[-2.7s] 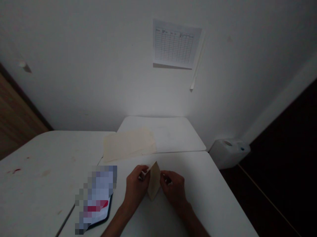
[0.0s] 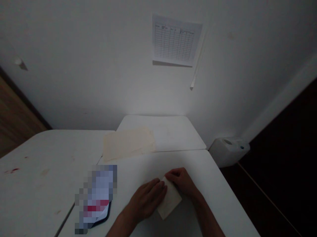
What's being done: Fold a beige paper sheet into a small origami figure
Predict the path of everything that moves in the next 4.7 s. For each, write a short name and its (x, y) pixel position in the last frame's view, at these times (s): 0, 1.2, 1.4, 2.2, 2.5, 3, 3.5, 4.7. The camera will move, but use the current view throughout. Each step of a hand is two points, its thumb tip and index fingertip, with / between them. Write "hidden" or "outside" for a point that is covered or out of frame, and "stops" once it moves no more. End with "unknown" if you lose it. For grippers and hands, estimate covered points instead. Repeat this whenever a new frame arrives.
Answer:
folded beige origami paper: (168, 197) (163, 191) (163, 188) (158, 194) (157, 191) (158, 183) (157, 179) (157, 176)
left hand: (159, 197)/(169, 190) (158, 177)/(160, 180) (157, 175)/(157, 178) (157, 175)/(157, 180) (155, 174)/(156, 178) (153, 171)/(154, 175) (151, 170)/(152, 173) (149, 172)/(150, 170)
right hand: (166, 175)/(165, 179) (167, 170)/(167, 174) (169, 169)/(169, 175) (163, 174)/(161, 178) (162, 175)/(160, 180) (165, 171)/(163, 176) (166, 172)/(165, 176) (170, 176)/(165, 175)

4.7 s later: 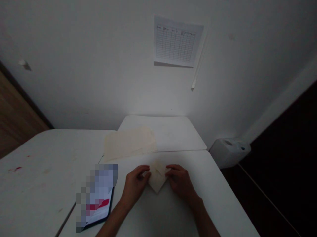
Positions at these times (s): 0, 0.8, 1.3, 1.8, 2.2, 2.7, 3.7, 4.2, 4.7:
folded beige origami paper: (158, 176) (160, 184) (159, 191) (158, 194) (156, 188) (159, 181) stops
left hand: (150, 172)/(151, 170) (156, 175)/(155, 168) (157, 176)/(158, 178) (157, 174)/(156, 179) (153, 171)/(153, 175) (154, 180)/(160, 176) (158, 184)/(162, 171) (161, 186)/(162, 174) (161, 195)/(162, 172)
right hand: (171, 176)/(166, 175) (163, 174)/(163, 169) (161, 176)/(160, 174) (160, 176)/(159, 179) (163, 175)/(162, 179) (166, 172)/(165, 175) (168, 175)/(161, 169) (176, 185)/(168, 177) (174, 193)/(165, 185)

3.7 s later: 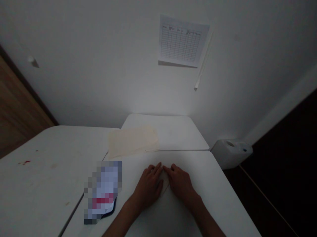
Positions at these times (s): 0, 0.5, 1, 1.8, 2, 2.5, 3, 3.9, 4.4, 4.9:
folded beige origami paper: (163, 180) (164, 178) (163, 179) (165, 179) (164, 179) (162, 178) (160, 177) (157, 177) stops
left hand: (161, 182)/(164, 169) (163, 184)/(164, 172) (163, 192)/(164, 171) (163, 191)/(164, 171) (163, 190)/(164, 171) (157, 187)/(161, 178) (155, 186)/(159, 181) (150, 202)/(156, 192) (148, 202)/(159, 192) (149, 199)/(156, 190)
right hand: (170, 174)/(164, 167) (178, 183)/(171, 175) (176, 191)/(167, 183) (176, 183)/(172, 175) (176, 186)/(169, 175) (169, 183)/(167, 178) (162, 192)/(161, 182) (162, 192)/(155, 181) stops

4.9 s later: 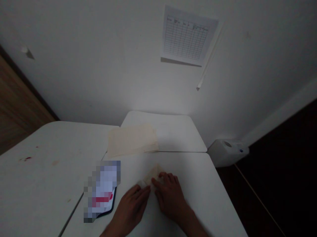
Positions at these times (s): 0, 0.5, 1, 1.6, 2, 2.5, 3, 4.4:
folded beige origami paper: (154, 176) (154, 177) (157, 179) (157, 181) (158, 181) stops
left hand: (147, 198)/(154, 190) (141, 193)/(146, 182) (145, 185)/(158, 177) (152, 179)/(161, 172) (152, 177)/(160, 171) (153, 176)/(159, 171) (152, 174)/(156, 164) (150, 180)/(153, 179)
right hand: (158, 192)/(152, 181) (159, 192)/(153, 180) (159, 192)/(156, 180) (159, 192)/(157, 175) (162, 193)/(161, 182) (168, 184)/(165, 179) (167, 177)/(165, 166) (170, 177)/(169, 178)

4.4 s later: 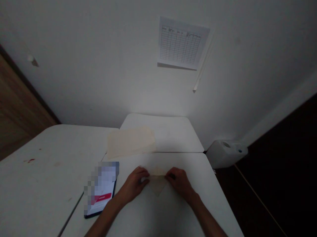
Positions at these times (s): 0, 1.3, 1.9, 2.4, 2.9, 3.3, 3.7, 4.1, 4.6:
left hand: (148, 180)/(150, 179) (157, 198)/(162, 187) (157, 198)/(161, 192) (157, 198)/(161, 192) (157, 197)/(161, 193) (157, 197)/(160, 192) (157, 195)/(160, 193) stops
right hand: (168, 177)/(166, 178) (172, 182)/(165, 181) (166, 184)/(164, 181) (166, 185)/(162, 180) (166, 185)/(162, 180) (166, 186)/(160, 182) (166, 188)/(159, 181) (167, 189)/(160, 180) (172, 187)/(168, 179)

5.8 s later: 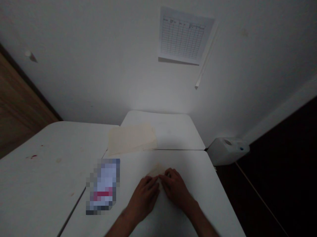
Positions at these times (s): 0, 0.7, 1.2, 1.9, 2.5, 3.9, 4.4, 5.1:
left hand: (156, 190)/(161, 187) (152, 191)/(160, 186) (151, 191)/(153, 181) (148, 192)/(151, 185) (145, 176)/(145, 179) (148, 177)/(150, 183) (142, 185)/(153, 183) (147, 191)/(153, 188)
right hand: (164, 183)/(158, 177) (160, 190)/(157, 178) (160, 192)/(158, 178) (161, 191)/(158, 177) (161, 190)/(159, 176) (172, 174)/(168, 175) (174, 182)/(168, 182) (161, 186)/(158, 182)

